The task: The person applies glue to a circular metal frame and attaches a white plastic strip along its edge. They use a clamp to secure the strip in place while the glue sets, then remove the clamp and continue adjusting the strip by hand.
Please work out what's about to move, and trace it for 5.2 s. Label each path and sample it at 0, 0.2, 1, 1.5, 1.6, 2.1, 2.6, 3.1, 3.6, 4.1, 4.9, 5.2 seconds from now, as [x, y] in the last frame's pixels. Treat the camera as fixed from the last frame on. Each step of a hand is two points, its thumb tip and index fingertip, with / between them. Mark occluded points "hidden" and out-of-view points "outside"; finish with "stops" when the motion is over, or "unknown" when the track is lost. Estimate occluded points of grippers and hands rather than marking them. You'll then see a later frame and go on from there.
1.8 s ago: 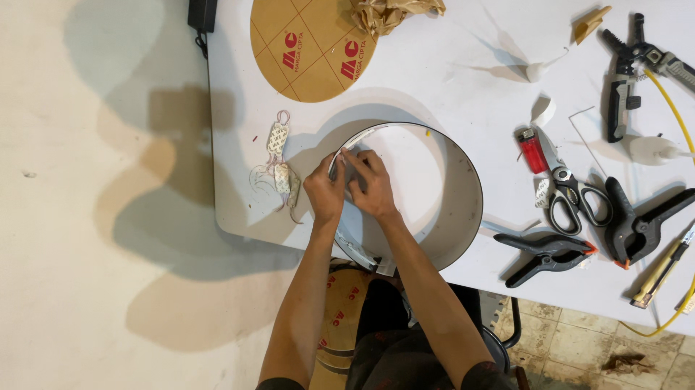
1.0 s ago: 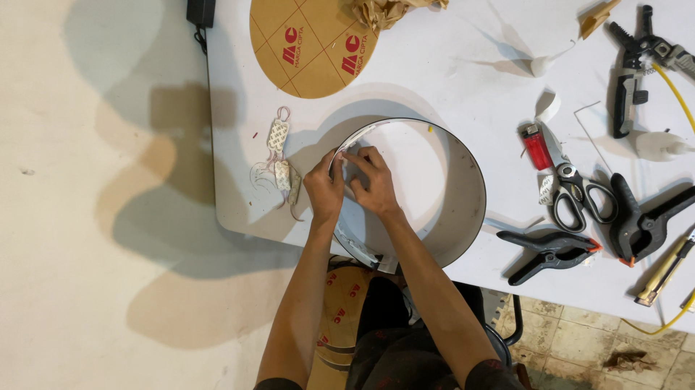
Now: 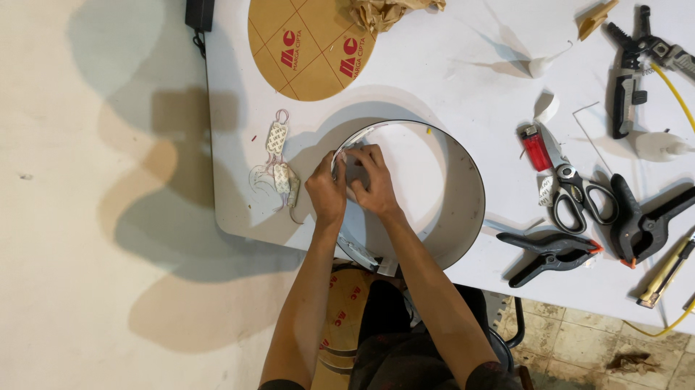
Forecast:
right hand: [355, 181]/[343, 150] [350, 182]/[338, 157] [349, 177]/[340, 150] [350, 175]/[342, 148] [349, 174]/[343, 147] [351, 172]/[343, 153] [338, 160]/[339, 150] [339, 154]/[343, 153] [340, 153]/[342, 153] [347, 152]/[344, 153] [342, 154]/[345, 156] [343, 157]/[343, 156]

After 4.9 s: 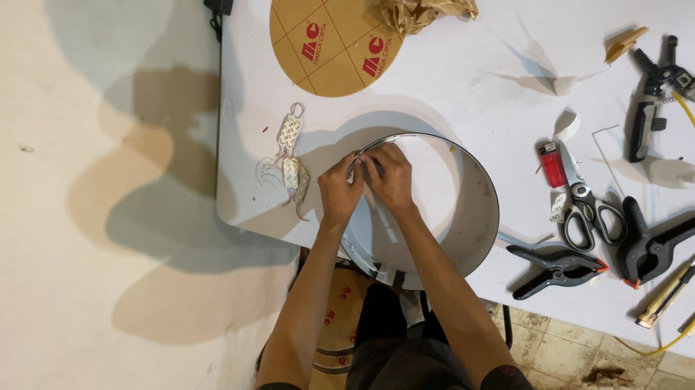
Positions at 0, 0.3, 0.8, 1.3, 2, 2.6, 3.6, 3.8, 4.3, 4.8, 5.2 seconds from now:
circular metal frame with white lining: [419, 210] [418, 213] [424, 186] [419, 177] stops
left hand: [358, 161]/[361, 153] [358, 161]/[361, 153] [353, 140]/[354, 134] [351, 128]/[353, 122] stops
right hand: [361, 154]/[363, 157] [362, 158]/[362, 157] [368, 145]/[355, 137] [371, 140]/[354, 127] [360, 137]/[353, 125] [370, 141]/[353, 118] [366, 145]/[354, 123] [362, 141]/[354, 125] [360, 142]/[353, 125] [358, 148]/[350, 131] [356, 146]/[354, 126]

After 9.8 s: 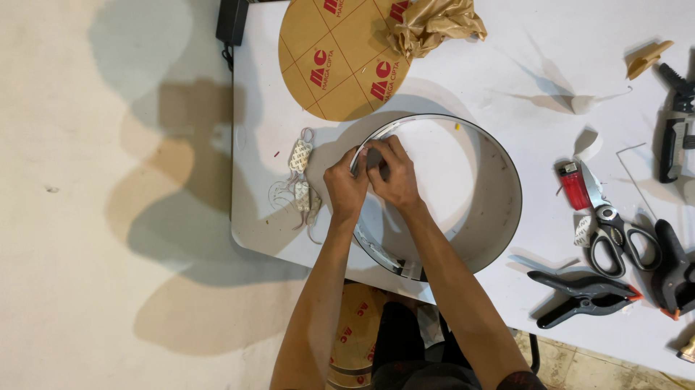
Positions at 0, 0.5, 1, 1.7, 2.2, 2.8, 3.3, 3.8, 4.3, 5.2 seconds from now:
right hand: [373, 164]/[364, 145] [376, 166]/[364, 148] [378, 167]/[361, 151] [383, 169]/[366, 147] [373, 166]/[366, 146] [367, 149]/[369, 134] [363, 149]/[385, 141] [375, 152]/[382, 145] [368, 159]/[364, 148] [377, 168]/[366, 149]

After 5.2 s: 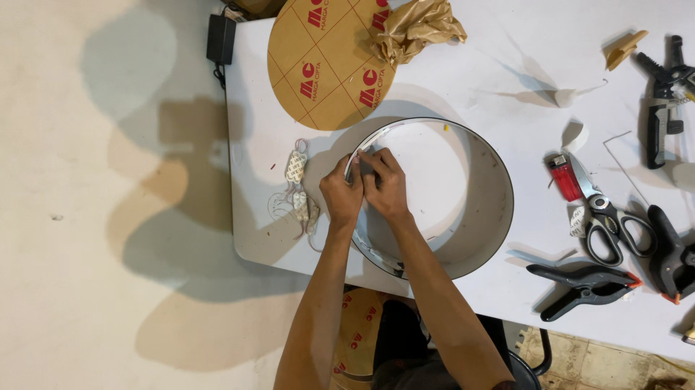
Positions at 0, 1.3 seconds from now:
right hand: [370, 172]/[357, 153] [356, 154]/[355, 155]

